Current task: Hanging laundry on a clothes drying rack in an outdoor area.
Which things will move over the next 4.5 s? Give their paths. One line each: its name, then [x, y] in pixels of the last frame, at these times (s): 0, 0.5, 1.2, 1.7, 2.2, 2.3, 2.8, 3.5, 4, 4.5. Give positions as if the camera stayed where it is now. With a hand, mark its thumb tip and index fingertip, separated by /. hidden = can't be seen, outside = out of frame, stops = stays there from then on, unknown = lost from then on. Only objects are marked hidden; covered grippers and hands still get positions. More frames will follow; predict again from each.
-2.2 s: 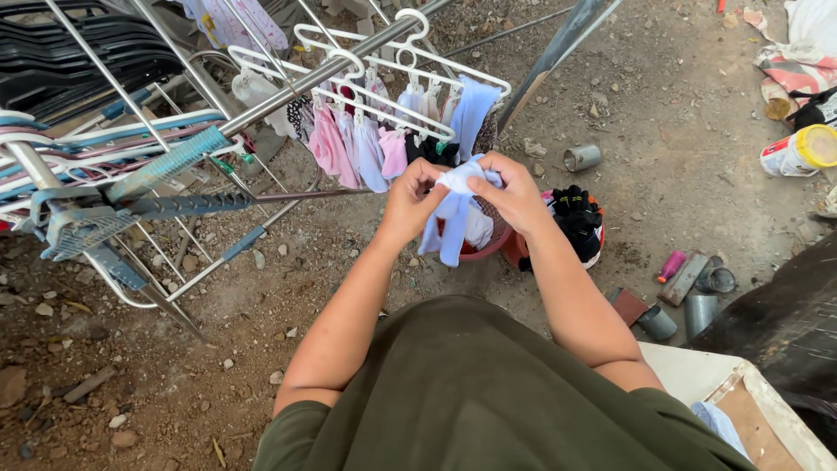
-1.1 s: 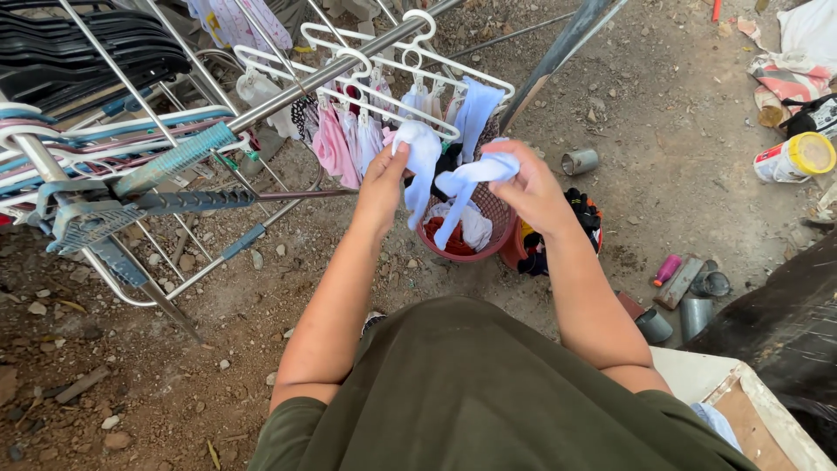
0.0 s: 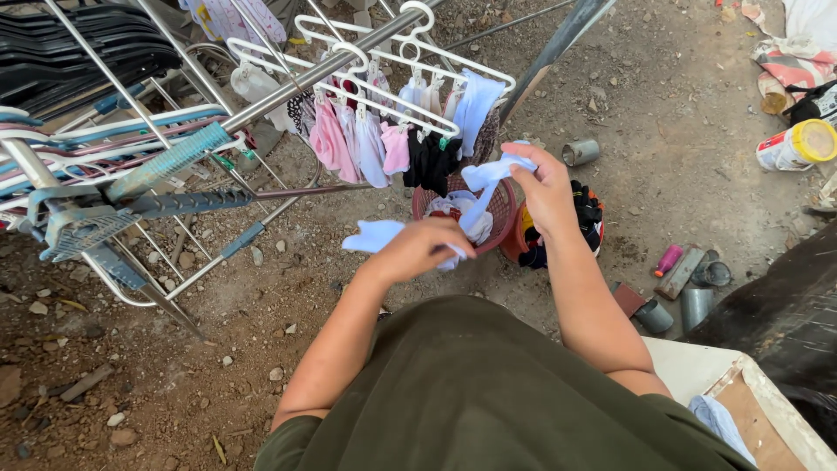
small light blue garment: [464, 220] [470, 195] [453, 219] [445, 202] [439, 222] [432, 221] [422, 219] [520, 141] [467, 112] [416, 111]
white clip hanger with pink and black clothes: [347, 98] [347, 98] [347, 98] [347, 98] [347, 98] [347, 98] [347, 98] [340, 99] [387, 82] [370, 91]
left hand: [453, 254]/[471, 250] [456, 214]/[455, 209] [454, 204]/[449, 204] [469, 232]/[471, 228] [435, 193]/[433, 191] [431, 193]/[431, 188] [393, 200]/[391, 190] [442, 122]/[433, 108] [473, 115]/[458, 76] [403, 91]/[395, 93]
right hand: [510, 168]/[504, 148] [510, 176]/[502, 157] [466, 210]/[452, 181] [465, 184]/[458, 181] [447, 215]/[454, 206] [433, 225]/[442, 211] [459, 221]/[460, 197] [534, 118]/[526, 114] [457, 106]/[455, 102] [470, 59]/[477, 60]

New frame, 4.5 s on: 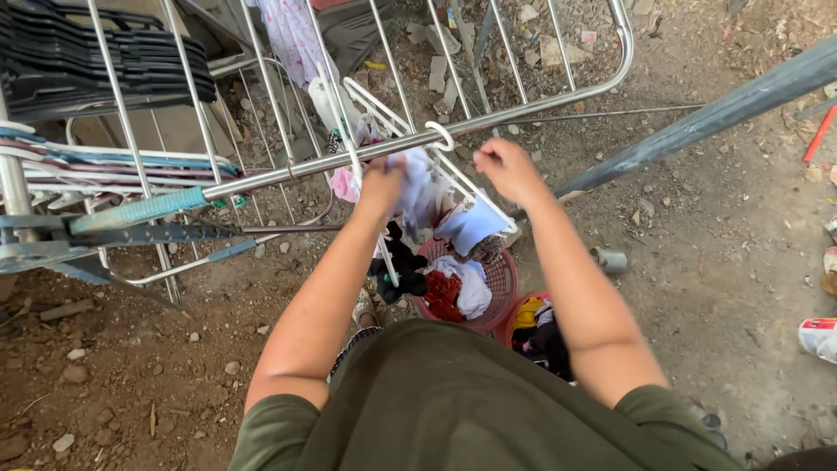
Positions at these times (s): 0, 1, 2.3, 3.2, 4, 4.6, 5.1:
small light blue garment: [413, 181] [422, 122] [482, 147] [456, 141] [453, 161] [444, 146] [429, 172]
white clip hanger with blue, red and patterned clothes: [432, 164] [437, 153] [437, 160] [440, 156] [441, 158] [449, 153] [452, 172]
left hand: [405, 160]/[401, 156] [425, 148]/[411, 140] [433, 144]/[433, 150] [437, 140]/[446, 143] [428, 152]/[418, 139] [436, 166]/[431, 145] [410, 210]/[407, 191]
right hand: [476, 157]/[484, 160] [432, 109]/[428, 112] [522, 142]/[516, 139] [469, 130]/[466, 127] [449, 138]/[453, 130] [452, 173]/[451, 172] [464, 187]/[454, 189]

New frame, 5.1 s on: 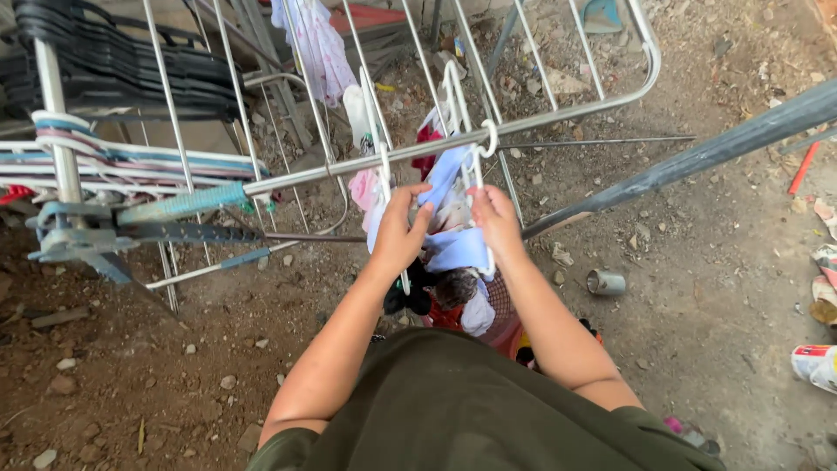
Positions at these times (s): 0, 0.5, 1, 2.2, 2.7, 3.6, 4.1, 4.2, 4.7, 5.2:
small light blue garment: [445, 177] [459, 183] [453, 276] [311, 282] [335, 204] [325, 126] [311, 52] [310, 42] hidden hidden
white clip hanger with blue, red and patterned clothes: [468, 177] [482, 193] [470, 289] [333, 302] [353, 216] [347, 156] [330, 74] [326, 64] [307, 64] outside
white clip hanger with pink and black clothes: [382, 181] [382, 181] [387, 158] [411, 144] stops
left hand: [430, 208]/[428, 190] [431, 231]/[432, 218] [389, 271]/[394, 253] [310, 285]/[310, 256] [319, 223]/[319, 205] [343, 172]/[332, 147] [297, 175]/[316, 161] [293, 114]/[300, 111] outside outside
right hand: [477, 192]/[467, 195] [504, 210]/[493, 211] [487, 317]/[479, 309] [330, 345]/[321, 336] [359, 243]/[349, 233] [364, 160]/[352, 157] [339, 69]/[330, 68] [334, 59]/[326, 57] [318, 40]/[312, 55] [287, 28]/outside

